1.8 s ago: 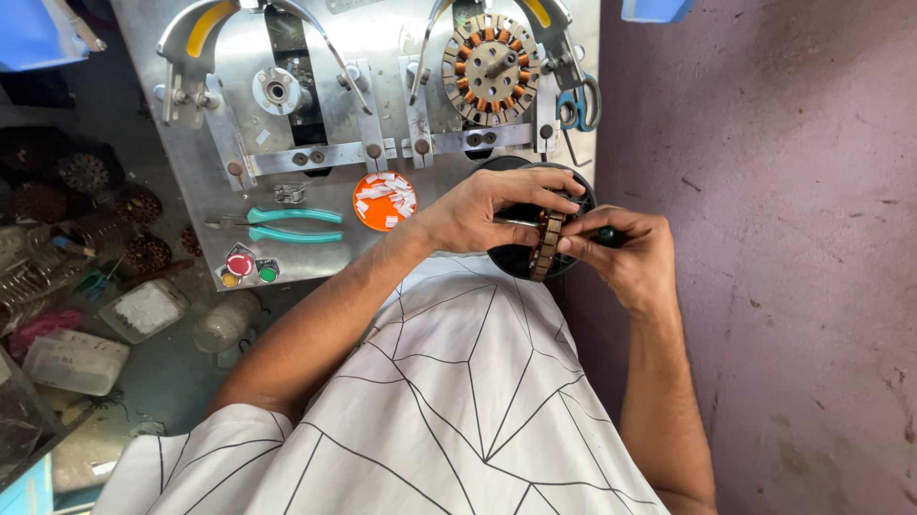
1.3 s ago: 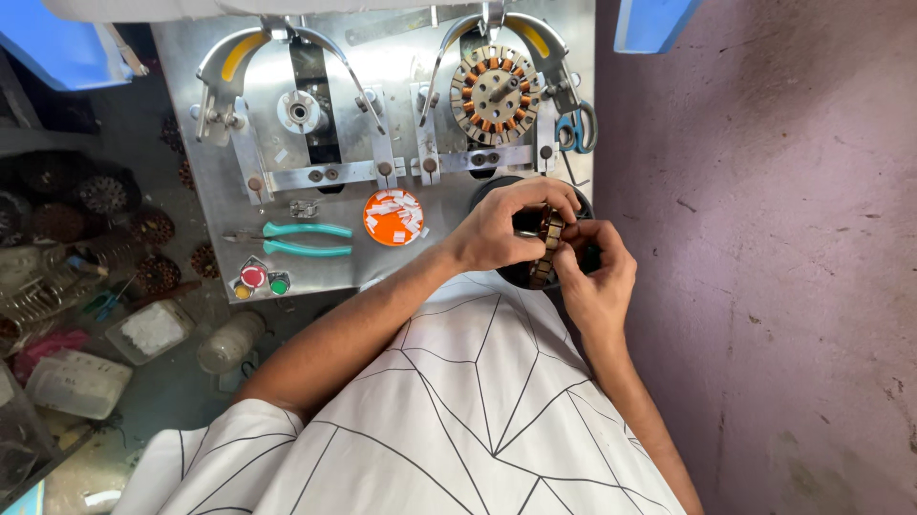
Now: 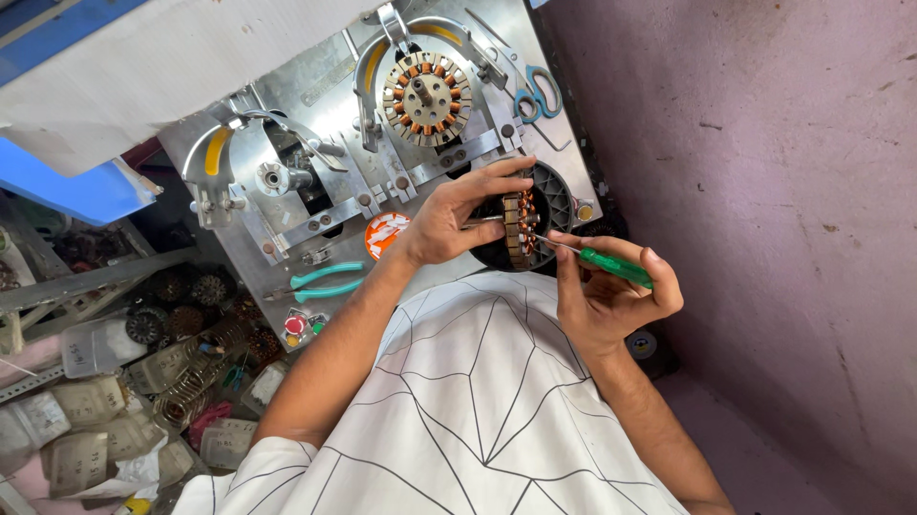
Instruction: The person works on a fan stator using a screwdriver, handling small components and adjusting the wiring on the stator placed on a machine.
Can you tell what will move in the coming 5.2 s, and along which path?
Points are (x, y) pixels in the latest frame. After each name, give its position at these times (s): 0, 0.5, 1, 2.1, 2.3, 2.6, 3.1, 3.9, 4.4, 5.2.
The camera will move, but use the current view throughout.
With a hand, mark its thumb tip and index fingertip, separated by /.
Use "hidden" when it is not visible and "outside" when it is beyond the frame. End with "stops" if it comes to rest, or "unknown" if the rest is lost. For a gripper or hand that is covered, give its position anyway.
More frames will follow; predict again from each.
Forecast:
copper-wound fan stator with shaft: (520, 229) (519, 236) (514, 238) (485, 225) (464, 225) (464, 225) (464, 225) (484, 238) (495, 229) (490, 220)
green-handled screwdriver: (596, 257) (566, 230) (587, 202) (545, 271) (519, 250) (519, 261) (538, 291) (540, 266) (541, 251) (540, 249)
small white insulation piece: hidden hidden hidden (416, 210) (459, 239) (462, 255) (487, 283) (507, 229) (516, 227) hidden
left hand: (502, 235)/(526, 187) (508, 240)/(527, 198) (509, 232)/(525, 198) (422, 221)/(421, 210) (445, 246)/(447, 233) (453, 259)/(446, 253) (474, 288)/(476, 274) (483, 235)/(502, 187) (497, 235)/(514, 199) (499, 227)/(512, 193)
right hand: (564, 245)/(634, 252) (552, 235)/(597, 234) (561, 207)/(609, 174) (524, 215)/(510, 193) (472, 248)/(467, 228) (477, 256)/(473, 248) (497, 285)/(499, 272) (516, 235)/(518, 226) stops

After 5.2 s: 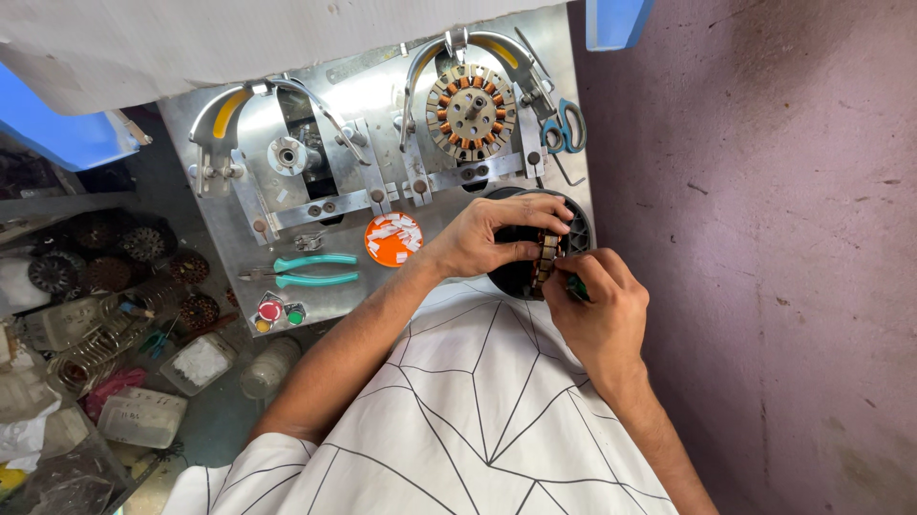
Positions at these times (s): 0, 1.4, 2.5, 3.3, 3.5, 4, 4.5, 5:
copper-wound fan stator with shaft: (547, 255) (536, 257) (568, 266) (555, 263) (548, 254) stops
green-handled screwdriver: (576, 286) (626, 251) (605, 283) (596, 281) (695, 295) (629, 302) (564, 331) (564, 318)
left hand: (540, 258)/(562, 230) (531, 296)/(564, 209) (539, 261)/(571, 228) (517, 242)/(518, 215) (438, 252)/(427, 241) (415, 267)/(409, 261) (507, 305)/(508, 292) (525, 308)/(527, 302)
right hand: (554, 273)/(561, 261) (618, 251)/(645, 212) (572, 268)/(636, 273) (577, 266)/(640, 269) (653, 269)/(738, 293) (606, 290)/(665, 279) (524, 311)/(531, 302) (539, 310)/(543, 305)

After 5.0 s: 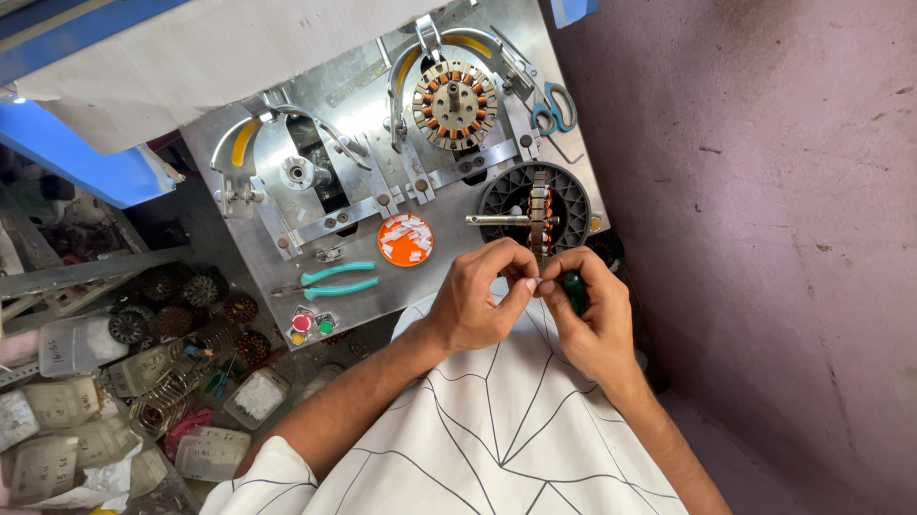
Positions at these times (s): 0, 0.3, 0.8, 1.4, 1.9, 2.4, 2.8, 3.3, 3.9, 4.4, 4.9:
copper-wound fan stator with shaft: (540, 219) (540, 219) (544, 232) (547, 231) (546, 228) (542, 234) (541, 234) (527, 228) (551, 225) stops
green-handled screwdriver: (572, 288) (587, 272) (582, 256) (575, 257) (577, 253) (604, 225) (607, 212) (610, 217) (637, 248) (612, 265) (626, 221)
small white insulation piece: (537, 282) (549, 256) (556, 229) (559, 230) (559, 232) (558, 233) hidden hidden hidden hidden hidden
left hand: (529, 280)/(530, 274) (535, 261)/(533, 246) (537, 241)/(559, 204) (541, 232)/(559, 206) (542, 231)/(557, 205) (536, 240)/(556, 199) (537, 236)/(554, 199) (532, 256)/(551, 178) (542, 257)/(564, 184) (537, 234)/(560, 195) (532, 232)/(556, 194)
right hand: (546, 283)/(549, 277) (563, 261)/(564, 254) (565, 239)/(569, 230) (559, 245)/(562, 232) (557, 244)/(562, 229) (563, 235)/(567, 224) (562, 232)/(574, 219) (589, 227)/(608, 174) (604, 239)/(672, 232) (583, 245)/(636, 266) (591, 223)/(652, 205)

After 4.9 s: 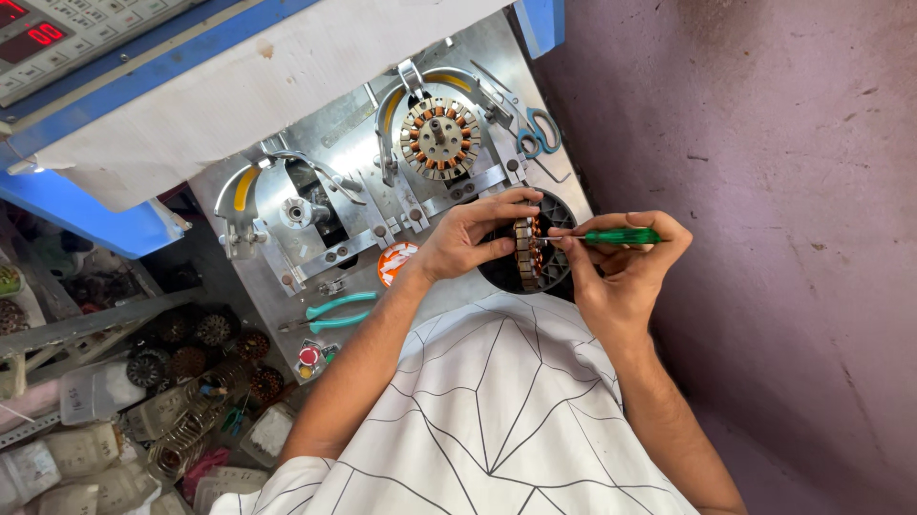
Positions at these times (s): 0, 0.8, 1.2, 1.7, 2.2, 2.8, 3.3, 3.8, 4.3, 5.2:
green-handled screwdriver: (602, 236) (646, 252) (612, 253) (616, 266) (557, 274) (568, 275) (570, 269) (572, 262) (574, 256) (590, 240)
small white insulation piece: hidden hidden hidden hidden (506, 264) (531, 266) (541, 248) hidden hidden hidden
left hand: (515, 252)/(535, 214) (437, 272)/(421, 268) (425, 279)/(419, 279) (416, 283)/(411, 279) (501, 272)/(493, 255) (524, 266)/(522, 258) (521, 254)/(540, 221) (524, 249)/(541, 224) (528, 253)/(543, 227) (529, 264)/(544, 228)
right hand: (570, 241)/(625, 220) (610, 232)/(676, 241) (587, 241)/(644, 233) (602, 247)/(622, 220) (511, 274)/(517, 263) (544, 264)/(543, 257) (549, 255)/(552, 244) (544, 261)/(544, 247) (549, 258)/(552, 246) (553, 255)/(553, 243)

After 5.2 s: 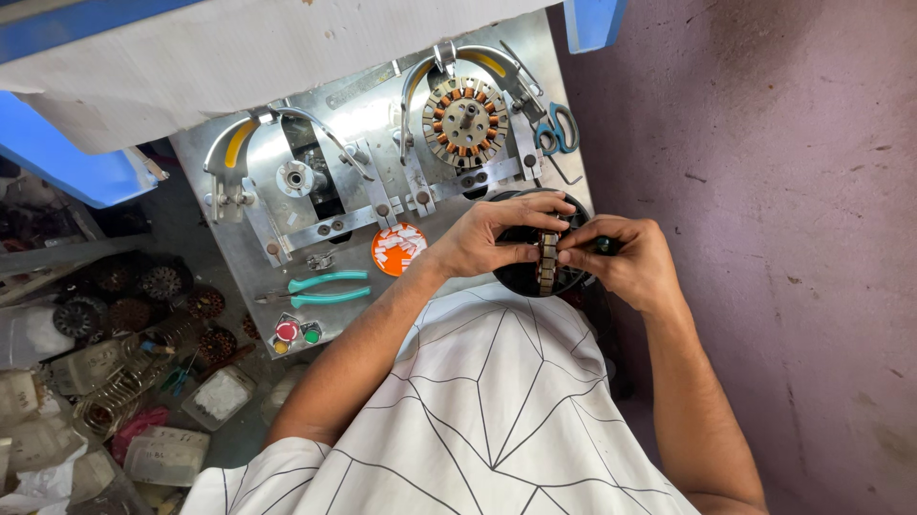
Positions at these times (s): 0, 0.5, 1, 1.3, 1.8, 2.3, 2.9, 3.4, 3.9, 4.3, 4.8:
copper-wound fan stator with shaft: (549, 259) (546, 255) (541, 244) (552, 234) (550, 231) (546, 222) (543, 229) (582, 212) (485, 333) (351, 468) (333, 434)
green-handled screwdriver: (603, 245) (607, 246) (610, 189) (571, 183) (574, 173) stops
left hand: (541, 261)/(563, 228) (540, 253)/(559, 227) (518, 236)/(525, 198) (516, 225)/(522, 212) (559, 260)/(546, 191) (555, 267)/(543, 196) (524, 235)/(526, 197) (554, 254)/(563, 235) (482, 374)/(440, 349) (360, 510)/(344, 456) (342, 428)/(347, 430)
right hand: (562, 255)/(564, 243) (560, 250)/(565, 239) (604, 205)/(608, 165) (572, 189)/(578, 168) (562, 217)/(562, 207) (563, 220)/(575, 208) (533, 276)/(565, 215) (576, 265)/(594, 207) (534, 361)/(520, 303) (418, 462)/(385, 418) (375, 417)/(364, 398)

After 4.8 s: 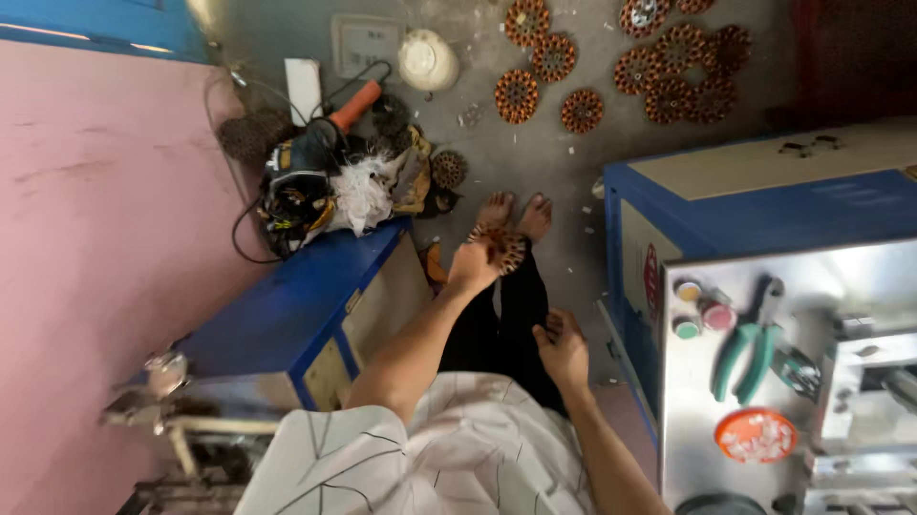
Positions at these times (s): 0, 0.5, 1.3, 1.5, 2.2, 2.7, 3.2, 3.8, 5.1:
copper-wound fan stator with shaft: (497, 249) (393, 192) hidden hidden hidden hidden hidden hidden hidden
left hand: (500, 256)/(492, 256) (401, 204)/(395, 205) (568, 251)/(572, 245) (653, 380)/(666, 374) outside outside outside outside outside
right hand: (534, 330)/(552, 312) (560, 304)/(570, 286) (671, 453)/(678, 449) outside outside outside outside outside outside

